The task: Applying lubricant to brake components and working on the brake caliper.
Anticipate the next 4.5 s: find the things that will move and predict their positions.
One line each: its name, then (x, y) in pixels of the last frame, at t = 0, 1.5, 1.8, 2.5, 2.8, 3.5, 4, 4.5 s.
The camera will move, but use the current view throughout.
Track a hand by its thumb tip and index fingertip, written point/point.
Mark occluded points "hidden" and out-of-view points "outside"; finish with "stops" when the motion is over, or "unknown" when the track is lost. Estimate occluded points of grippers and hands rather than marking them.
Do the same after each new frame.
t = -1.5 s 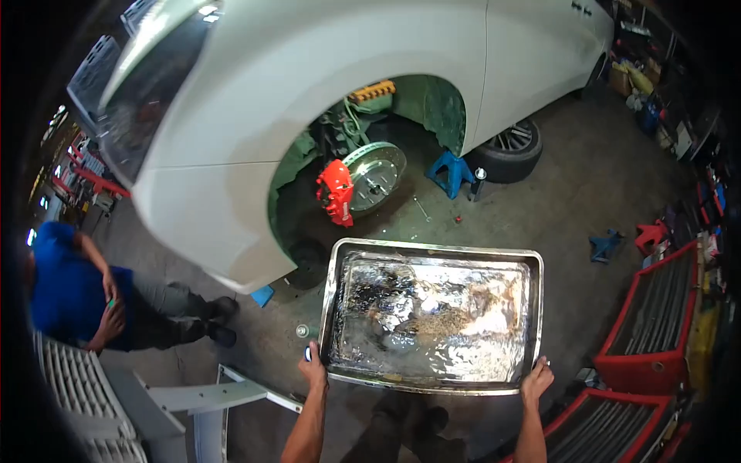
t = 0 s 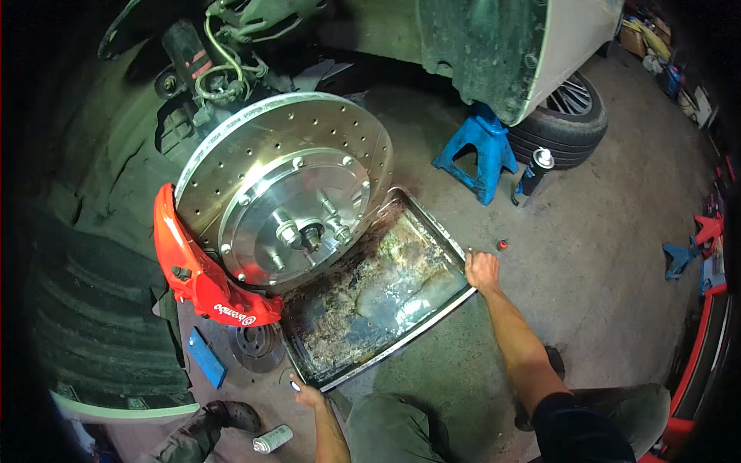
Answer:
stained metal drip tray: (370, 295) (362, 282) stops
small silver wrench: hidden (466, 313) (467, 344) (561, 278) (544, 268) hidden hidden hidden
blue spool of white thread tape: (295, 385) (302, 445) outside (524, 262) (543, 259) stops
small metal fitting with white tip: hidden hidden hidden (500, 314) (459, 336) (454, 370) (471, 383) (292, 348)
left hand: (291, 372)/(308, 384) (285, 439)/(311, 441) outside (507, 301)/(486, 312) (440, 323)/(449, 314) (456, 387)/(394, 347) (472, 403)/(384, 365) outside
right hand: (467, 254)/(472, 259) (440, 303)/(443, 305) (421, 332)/(431, 342) (504, 280)/(512, 287) (524, 273)/(541, 261) (500, 312)/(499, 294) (486, 383)/(475, 369) (301, 361)/(302, 351)

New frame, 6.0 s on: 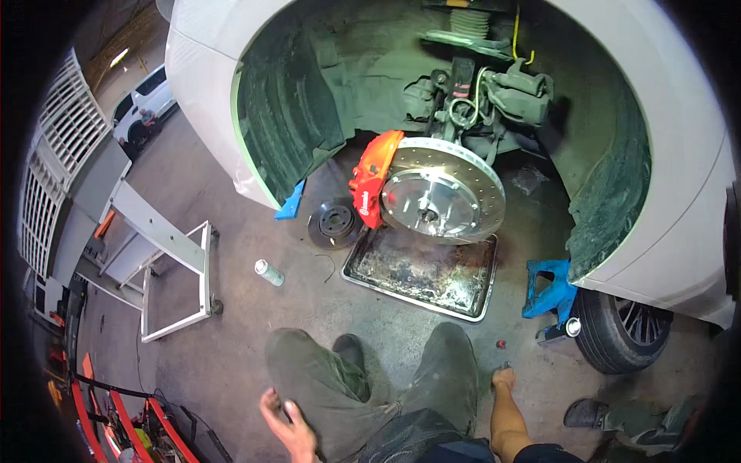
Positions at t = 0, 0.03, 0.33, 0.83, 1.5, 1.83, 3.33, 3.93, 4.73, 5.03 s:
left hand: (289, 402)/(271, 391) (287, 392)/(272, 381) (365, 193)/(374, 179) (371, 173)/(383, 172) (368, 178)/(379, 177) (368, 173)/(377, 173) (383, 141)/(390, 137) (381, 140)/(385, 133) (391, 128)/(392, 133) (401, 134)/(399, 137)
right hand: (499, 366)/(503, 370) (501, 368)/(505, 372) (498, 368)/(506, 370) (467, 387)/(472, 392) (474, 378)/(475, 386) (470, 386)/(471, 393) (471, 364)/(467, 375) (474, 348)/(473, 360) (484, 372)/(481, 382) (484, 374)/(481, 384)

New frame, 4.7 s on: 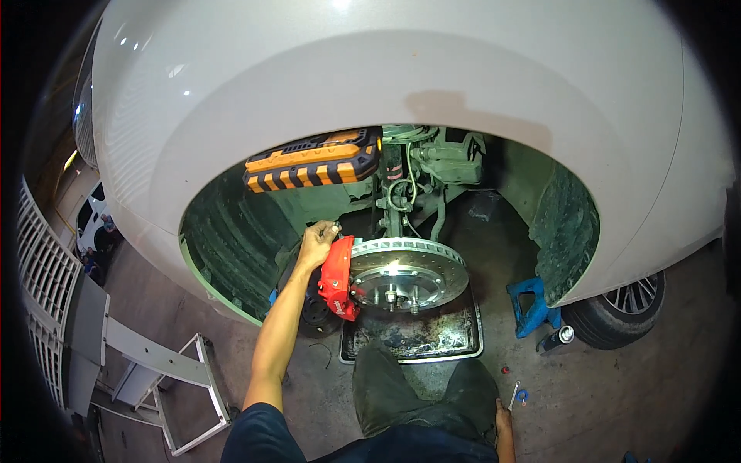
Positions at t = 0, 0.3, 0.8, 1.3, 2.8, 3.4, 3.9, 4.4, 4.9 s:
small silver wrench: (513, 397) (513, 397) (513, 397) (513, 397) hidden (333, 293) (331, 301) (356, 289) (486, 381)
left hand: (337, 225)/(339, 228) (347, 227)/(346, 230) (492, 386)/(500, 378) (477, 385)/(482, 365) (341, 288)/(341, 283) (342, 284)/(347, 276) (340, 280)/(339, 276) (340, 280)/(341, 272) (317, 277)/(333, 272)
right hand: (498, 397)/(500, 405) (500, 398)/(501, 405) (511, 374)/(494, 371) (528, 376)/(528, 376) (325, 308)/(321, 298) (327, 277)/(322, 275) (333, 298)/(325, 295) (366, 285)/(359, 295) (486, 383)/(488, 385)

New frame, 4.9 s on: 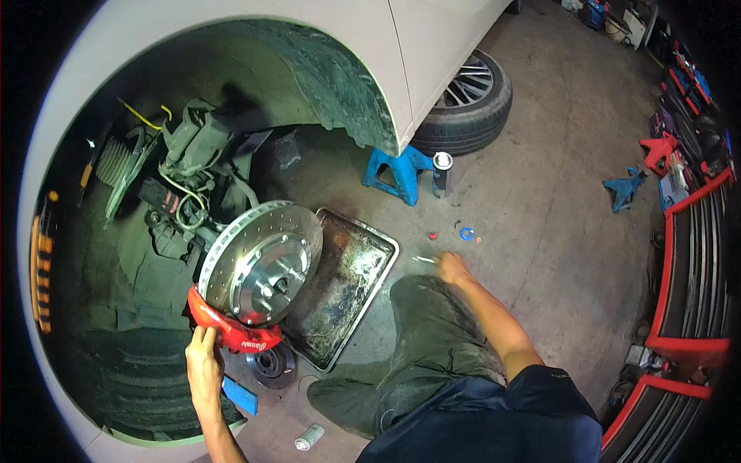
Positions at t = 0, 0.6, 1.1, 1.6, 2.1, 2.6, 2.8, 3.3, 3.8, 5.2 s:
small silver wrench: (431, 260) (462, 279) (462, 279) hidden hidden hidden hidden hidden hidden hidden
blue spool of white thread tape: (468, 234) (468, 234) (469, 243) (443, 240) (424, 238) (425, 264) (417, 276) (411, 297) (402, 317) (345, 357)
left hand: (213, 347)/(216, 330) (214, 352)/(212, 356) (213, 357)/(212, 355) (219, 337)/(214, 343) (216, 343)/(215, 337) (229, 341)/(223, 332) (226, 331)/(219, 332) (232, 324)/(223, 323) (234, 323)/(227, 324) (357, 349)/(352, 342)
right hand: (433, 262)/(437, 261) (440, 291)/(444, 293) (469, 254)/(472, 253) (450, 239)/(445, 247) (435, 231)/(420, 237) (432, 248)/(421, 260) (424, 255)/(414, 268) (416, 272)/(412, 281) (407, 293)/(409, 299) (376, 332)/(365, 327)

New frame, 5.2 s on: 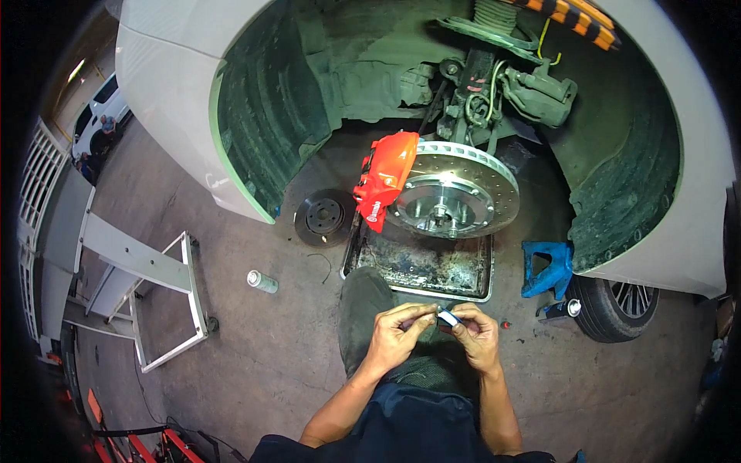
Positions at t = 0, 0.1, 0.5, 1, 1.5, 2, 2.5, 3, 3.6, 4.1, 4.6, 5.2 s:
blue spool of white thread tape: (447, 318) (442, 320) (437, 326) (448, 327) (451, 318) (436, 329) (451, 329) (455, 319) hidden hidden hidden hidden
small metal bleeder screw: (431, 316) (427, 319) (420, 319) (422, 315) (413, 311) (425, 324) (418, 326) (425, 353) (410, 332) (411, 339) (400, 339) (402, 338)
left hand: (431, 317)/(433, 308) (427, 321)/(429, 314) (423, 323)/(424, 316) (414, 315)/(416, 308) (411, 313)/(411, 304) (427, 324)/(425, 315) (421, 325)/(421, 327) (424, 351)/(421, 358) (405, 339)/(403, 313) (411, 339)/(402, 345) (406, 342)/(399, 332) (398, 343)/(400, 340)
right hand: (453, 326)/(452, 314) (446, 328)/(445, 315) (441, 329)/(438, 318) (434, 322)/(434, 317) (440, 316)/(438, 313) (437, 327)/(431, 323) (438, 326)/(436, 320) (446, 313)/(449, 311) (420, 333)/(415, 329) (412, 342)/(415, 339) (407, 342)/(409, 337) (404, 341)/(404, 338)

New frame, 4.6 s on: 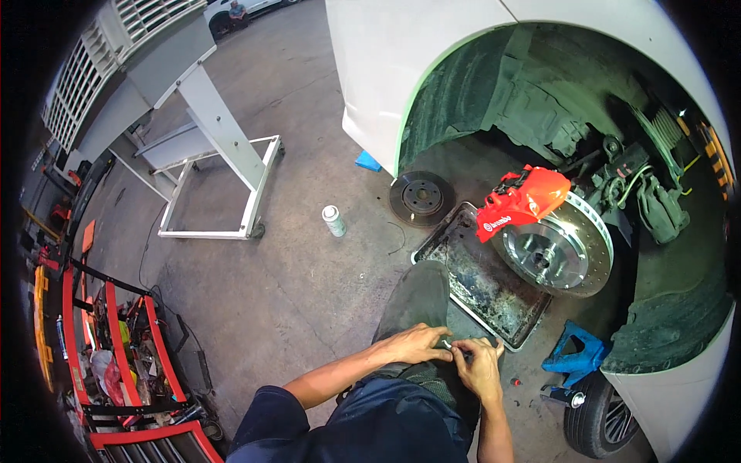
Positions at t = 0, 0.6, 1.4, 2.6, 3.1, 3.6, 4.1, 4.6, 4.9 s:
small metal bleeder screw: (448, 344) (448, 343) (481, 361) (465, 338) (468, 336) (472, 337) (476, 331) stops
left hand: (454, 349)/(448, 337) (444, 346)/(444, 344) (351, 324)/(337, 319) (433, 320)/(434, 312) (463, 343)/(461, 333) (468, 342)/(470, 329) (467, 338)/(475, 329) (472, 333)/(476, 328) (472, 335)/(476, 329)
right hand: (454, 349)/(456, 346) (449, 347)/(450, 344) (479, 356)/(481, 355) (470, 340)/(470, 336) (472, 343)/(474, 328) (475, 342)/(477, 331) (479, 337)/(478, 327) stops

